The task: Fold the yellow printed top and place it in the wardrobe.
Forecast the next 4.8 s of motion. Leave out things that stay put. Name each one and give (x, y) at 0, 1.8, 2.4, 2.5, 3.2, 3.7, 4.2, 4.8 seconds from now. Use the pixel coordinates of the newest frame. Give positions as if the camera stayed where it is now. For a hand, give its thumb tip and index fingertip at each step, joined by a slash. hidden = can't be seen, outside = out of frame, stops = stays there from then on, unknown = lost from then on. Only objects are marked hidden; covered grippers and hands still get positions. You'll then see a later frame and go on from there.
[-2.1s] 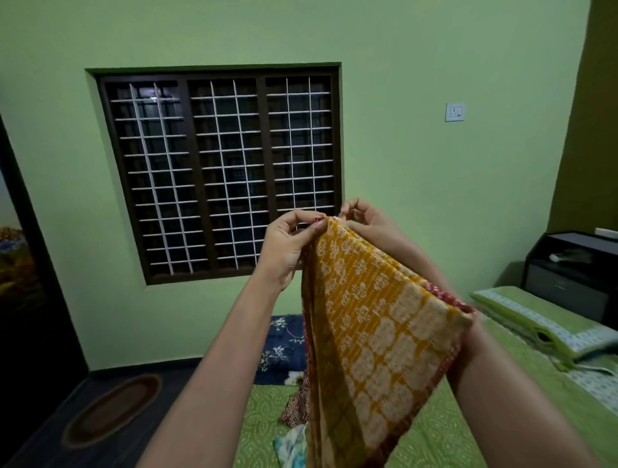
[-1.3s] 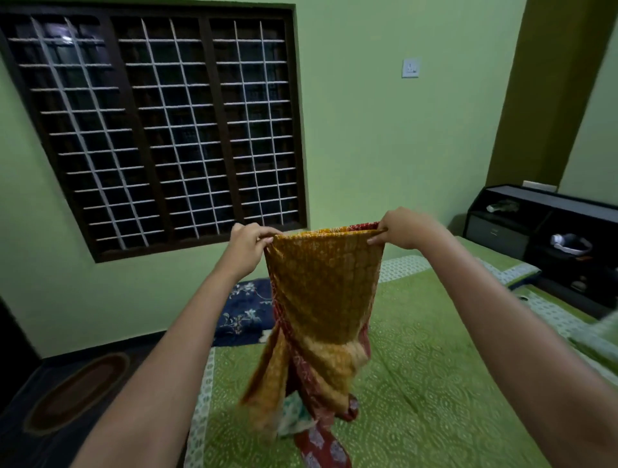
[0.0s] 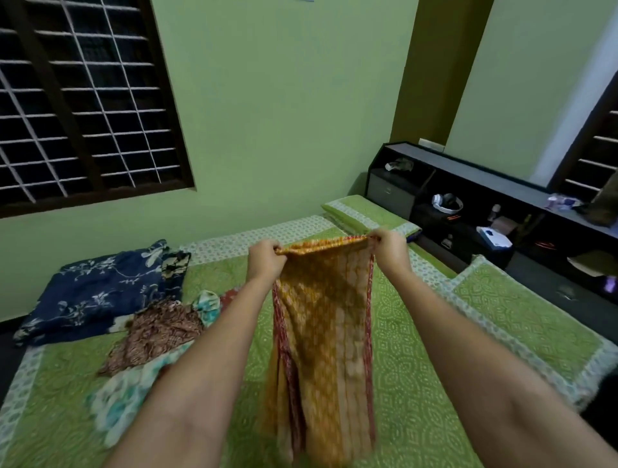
yellow printed top with red trim: (326, 343) (339, 425) (337, 431) (338, 433) (329, 414) (327, 409) (326, 410) (318, 415)
left hand: (283, 260)/(286, 257) outside (273, 366)/(263, 379) (261, 377)/(255, 383) (261, 394)/(248, 378) (235, 406)/(229, 386) (265, 386)/(244, 382) (215, 462)/(199, 453)
right hand: (381, 243)/(367, 240) outside (316, 396)/(320, 395) (318, 397)/(320, 395) (270, 414)/(280, 386) (282, 372)/(281, 374) (287, 373)/(287, 371) (260, 393)/(258, 392)

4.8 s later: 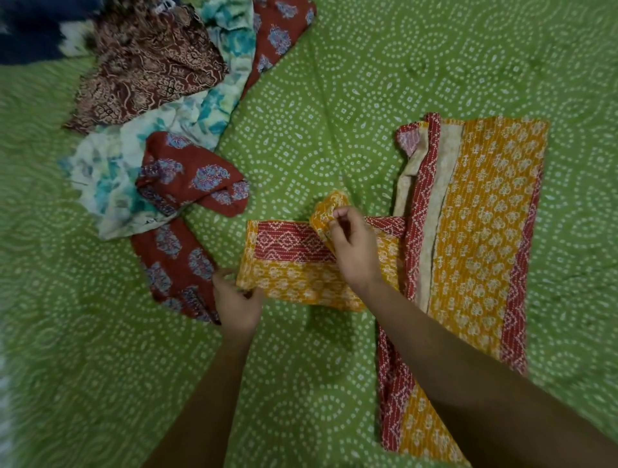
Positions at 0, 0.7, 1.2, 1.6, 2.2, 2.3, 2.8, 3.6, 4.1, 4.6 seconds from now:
yellow printed top with red trim: (444, 280) (449, 281) (446, 279) (461, 291) (481, 285) (487, 273) (468, 285) (467, 281) (455, 276) (470, 225)
left hand: (256, 291)/(233, 274) (280, 219)/(276, 220) (250, 260)/(241, 261) (254, 254)/(225, 259) (363, 240)/(350, 225) (464, 275)/(452, 256) (444, 304)/(426, 260) (415, 326)/(420, 294) (377, 341)/(423, 330) (409, 260)/(394, 275)
right hand: (333, 220)/(330, 217) (344, 294)/(344, 249) (360, 315)/(355, 289) (414, 259)/(439, 251) (436, 260)/(423, 265) (500, 256)/(454, 261) (517, 297)/(511, 295) (514, 287)/(515, 273) (515, 379)/(474, 358) (515, 279)/(504, 305)

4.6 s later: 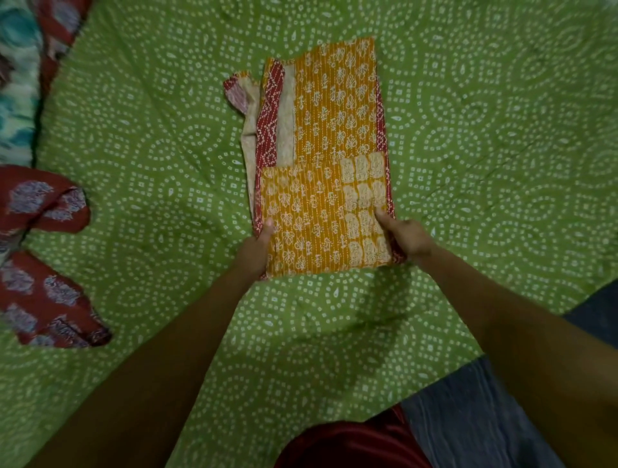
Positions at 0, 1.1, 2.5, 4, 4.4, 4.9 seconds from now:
yellow printed top with red trim: (321, 169) (322, 230) (303, 178) hidden hidden hidden
left hand: (272, 222)/(273, 240) (270, 263)/(286, 247) (278, 214)/(244, 186) unknown
right hand: (371, 211)/(374, 238) (379, 239)/(360, 228) (351, 186)/(387, 170) unknown

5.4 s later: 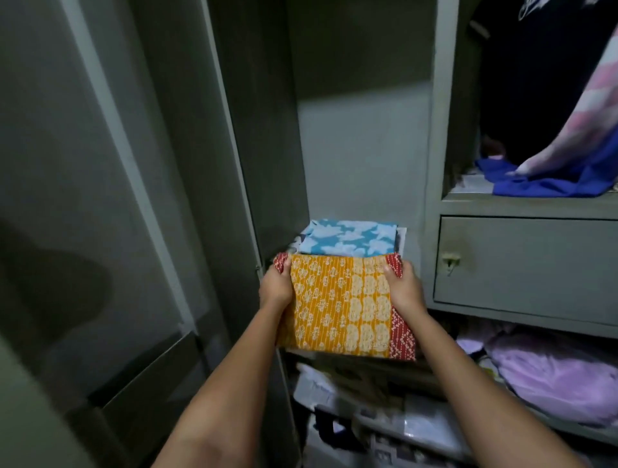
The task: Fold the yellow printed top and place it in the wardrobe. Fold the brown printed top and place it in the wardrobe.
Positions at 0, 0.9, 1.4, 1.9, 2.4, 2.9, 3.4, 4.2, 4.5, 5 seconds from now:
yellow printed top with red trim: (343, 304) (347, 232) (347, 239) (345, 235) (345, 235) (345, 235) hidden hidden hidden hidden
left hand: (286, 258)/(287, 274) (346, 205)/(345, 200) (353, 226)/(330, 213) (325, 186)/(324, 192) (311, 209)/(317, 213) (449, 211)/(472, 224) unknown
right hand: (385, 263)/(389, 263) (365, 216)/(370, 207) (357, 225)/(383, 218) (368, 202)/(383, 210) (384, 227)/(403, 232) outside unknown

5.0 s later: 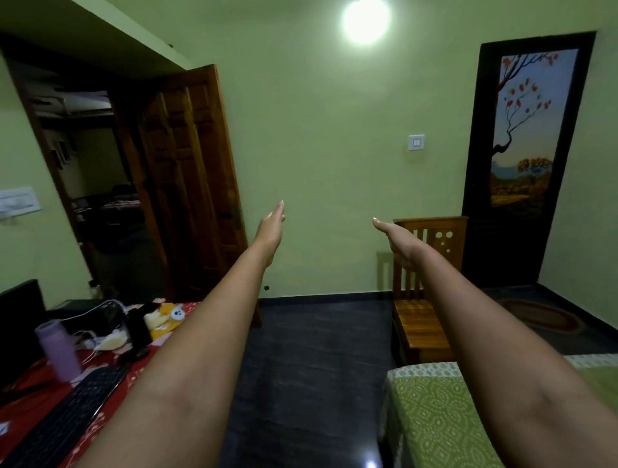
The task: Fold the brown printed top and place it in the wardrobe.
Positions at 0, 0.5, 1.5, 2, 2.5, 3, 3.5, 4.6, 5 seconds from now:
brown printed top: outside outside outside outside outside outside outside (550, 439) (549, 437)
left hand: (282, 202)/(280, 209) (343, 167)/(342, 172) (583, 162)/(595, 168) outside (585, 414)/(586, 413) outside outside (571, 429)/outside (568, 430)/(581, 430)
right hand: (372, 218)/(381, 224) (412, 173)/(419, 180) outside outside outside outside outside outside outside

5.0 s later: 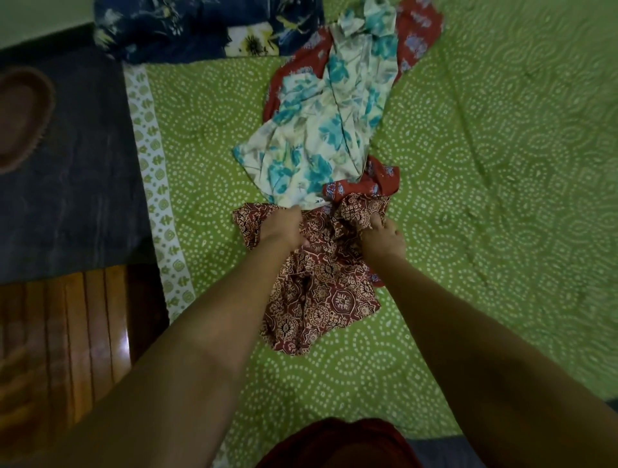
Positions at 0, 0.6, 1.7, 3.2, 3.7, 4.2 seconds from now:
brown printed top: (317, 268) (296, 357) outside outside outside outside
left hand: (306, 240)/(298, 220) (278, 198)/(294, 161) unknown
right hand: (373, 247)/(367, 232) (288, 263)/(268, 244) unknown

